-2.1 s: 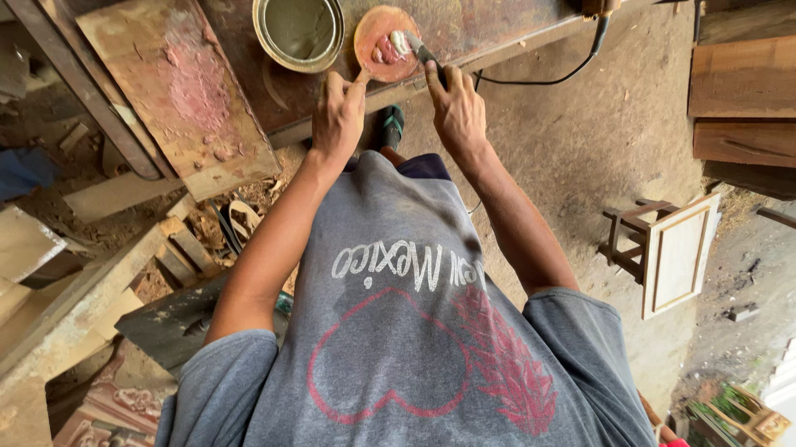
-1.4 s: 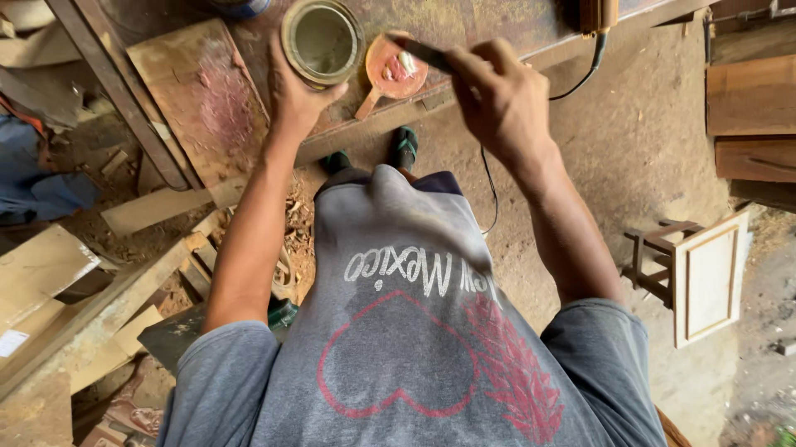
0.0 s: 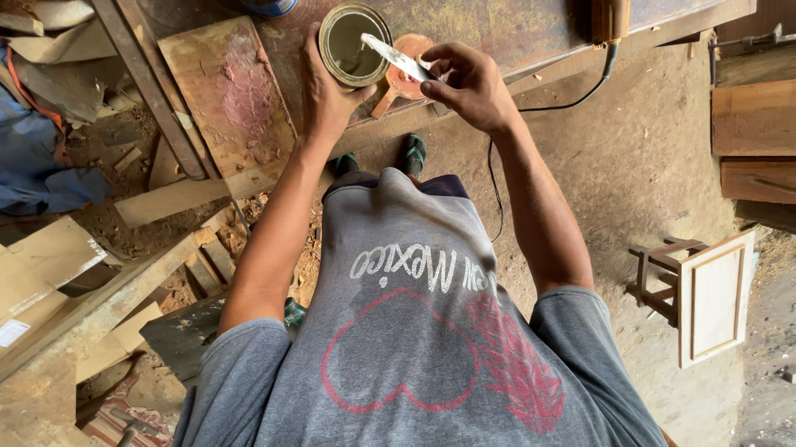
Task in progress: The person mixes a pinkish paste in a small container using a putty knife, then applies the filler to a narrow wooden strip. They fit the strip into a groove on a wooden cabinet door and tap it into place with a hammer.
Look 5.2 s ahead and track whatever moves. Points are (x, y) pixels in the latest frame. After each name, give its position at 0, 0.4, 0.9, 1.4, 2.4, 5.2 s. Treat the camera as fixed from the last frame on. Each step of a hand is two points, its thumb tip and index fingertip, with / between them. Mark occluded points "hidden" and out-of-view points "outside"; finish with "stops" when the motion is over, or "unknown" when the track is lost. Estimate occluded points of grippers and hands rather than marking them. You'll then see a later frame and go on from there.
putty knife: (400, 61) (408, 58) (405, 59) (409, 58) (448, 73) (454, 84)
yellow-labelled tin can: (354, 45) (369, 45) (361, 39) (367, 41) (346, 42) (178, 4)
left hand: (382, 86)/(310, 27) (386, 85)/(323, 27) (385, 78)/(312, 19) (385, 73)/(319, 19) (391, 112)/(395, 107) (288, 28)/(271, 18)
right hand: (428, 83)/(426, 65) (438, 81)/(434, 70) (425, 83)/(419, 69) (428, 78)/(420, 68) (474, 107)/(459, 80) (464, 96)/(462, 86)

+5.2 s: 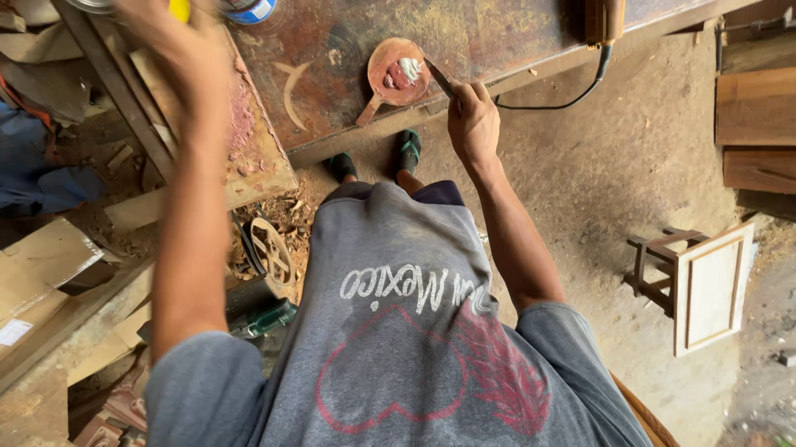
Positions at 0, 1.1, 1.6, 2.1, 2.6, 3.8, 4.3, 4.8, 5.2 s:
putty knife: (442, 81) (406, 105) (418, 91) (423, 77) (418, 74) (416, 68) (406, 82) (432, 78) (413, 87)
yellow-labelled tin can: (137, 6) hidden hidden outside outside outside hidden hidden hidden
left hand: (264, 24)/(244, 14) (378, 111)/(366, 102) (377, 108)/(367, 103) (373, 105)/(364, 102) (377, 101)/(375, 93) (378, 100)/(368, 95) (379, 100)/(372, 94) (379, 105)/(369, 99) (380, 107)/(370, 101)
right hand: (453, 94)/(450, 84) (412, 118)/(411, 106) (435, 92)/(434, 93) (432, 80)/(422, 77) (438, 92)/(427, 88) (423, 75)/(412, 71) (428, 79)/(420, 79) (439, 85)/(439, 82) (429, 88)/(424, 79)

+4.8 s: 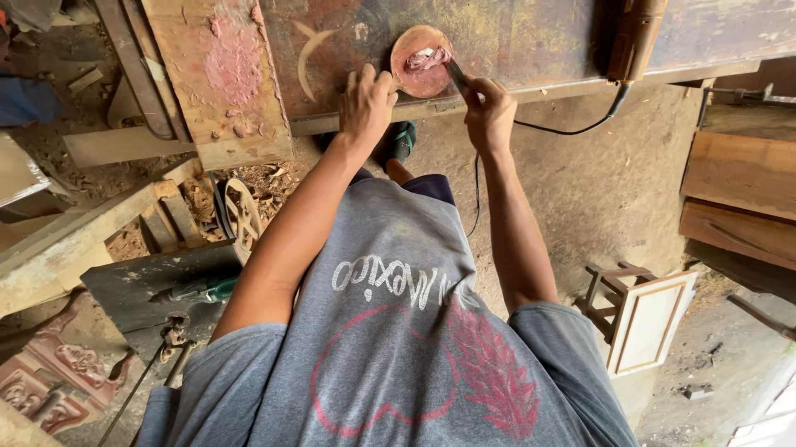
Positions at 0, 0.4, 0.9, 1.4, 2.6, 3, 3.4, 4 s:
putty knife: (458, 78) (437, 83) (458, 78) (448, 70) (438, 86) (445, 69) (461, 60) (442, 83)
right hand: (463, 88)/(464, 84) (452, 87)/(450, 78) (462, 93)/(457, 90) (462, 75)/(449, 75) (452, 76)/(457, 82) (463, 71)/(446, 66) (462, 69)/(461, 74) (463, 79)/(467, 88)

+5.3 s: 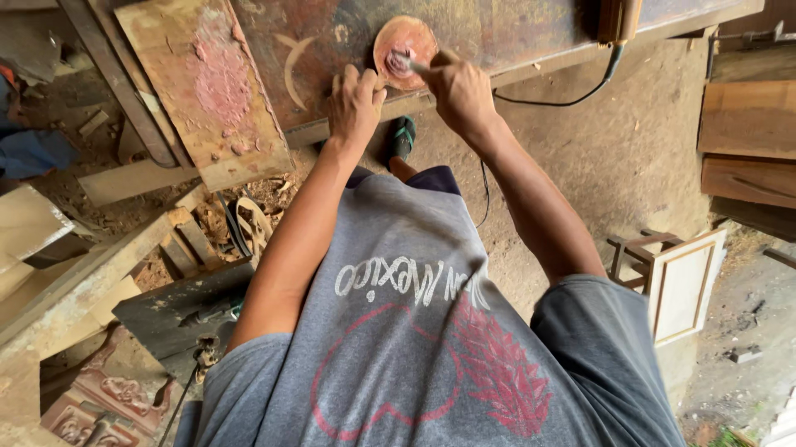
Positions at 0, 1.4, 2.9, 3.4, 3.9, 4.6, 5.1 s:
putty knife: (419, 67) (417, 67) (414, 93) (424, 70) (423, 67) (428, 64) (440, 56)
right hand: (437, 55)/(436, 61) (440, 59)/(425, 59) (431, 96)/(426, 87) (437, 65)/(433, 66) (444, 56)/(431, 56) (447, 59)/(425, 57) (449, 63)/(442, 64)

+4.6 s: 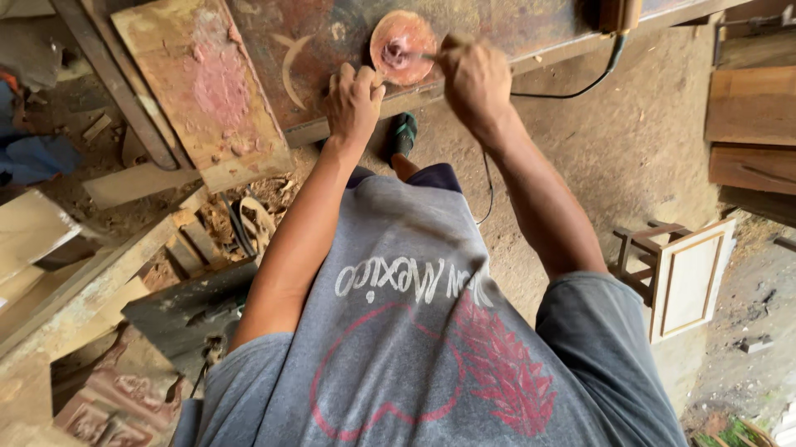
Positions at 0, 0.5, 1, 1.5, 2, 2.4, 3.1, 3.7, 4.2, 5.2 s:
putty knife: (424, 56) (437, 48) (424, 65) (416, 78) (437, 36) (424, 54) (421, 56) (423, 41) (438, 66) (435, 55)
left hand: (384, 85)/(371, 81) (384, 84)/(370, 78) (384, 86)/(371, 74) (382, 86)/(368, 78) (385, 85)/(372, 80) (385, 86)/(372, 79) (386, 84)/(374, 79) (388, 83)/(375, 79) (388, 84)/(373, 79) (395, 77)/(382, 68)
right hand: (444, 51)/(422, 49) (446, 54)/(439, 55) (442, 63)/(434, 63) (433, 84)/(430, 81) (450, 52)/(443, 52) (436, 50)/(422, 50) (447, 40)/(441, 47) (444, 47)/(431, 50) (450, 77)/(448, 70) (467, 85)/(445, 57)

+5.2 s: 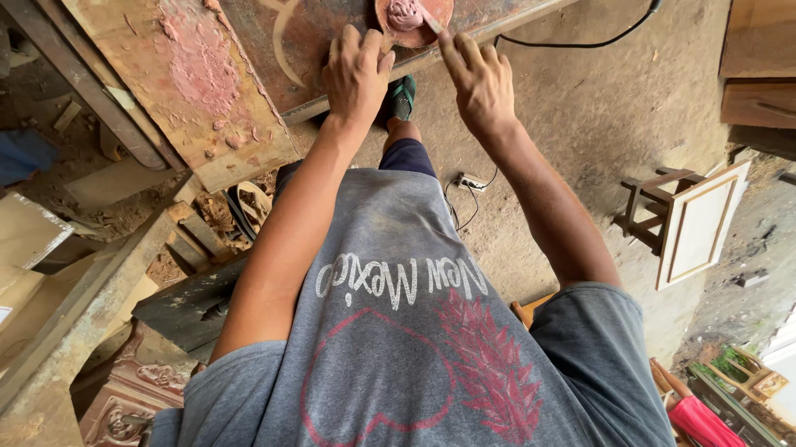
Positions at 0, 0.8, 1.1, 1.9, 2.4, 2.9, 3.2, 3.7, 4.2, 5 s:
putty knife: (434, 26) (463, 59) (459, 78) (472, 53) (494, 94) (478, 80) (463, 87) (481, 56) (474, 40) (447, 39)
round wooden mixing paddle: (414, 15) (440, 36) (448, 39) (445, 33) (448, 38) (440, 44) (435, 38) (438, 37) (434, 29) (432, 16)
left hand: (391, 54)/(376, 45) (408, 64)/(406, 35) (415, 66)/(411, 37) (415, 61)/(410, 33) (416, 58)/(411, 31) (410, 58)/(405, 30) (409, 56)/(401, 29) (408, 57)/(398, 32) (408, 58)/(397, 35) (404, 58)/(393, 37)
right hand: (472, 58)/(446, 28) (457, 93)/(467, 68) (450, 112)/(459, 87) (463, 87)/(473, 69) (493, 127)/(499, 108) (482, 103)/(485, 92) (475, 106)/(478, 92) (490, 68)/(486, 62) (484, 57)/(484, 42) (478, 47)/(462, 41)

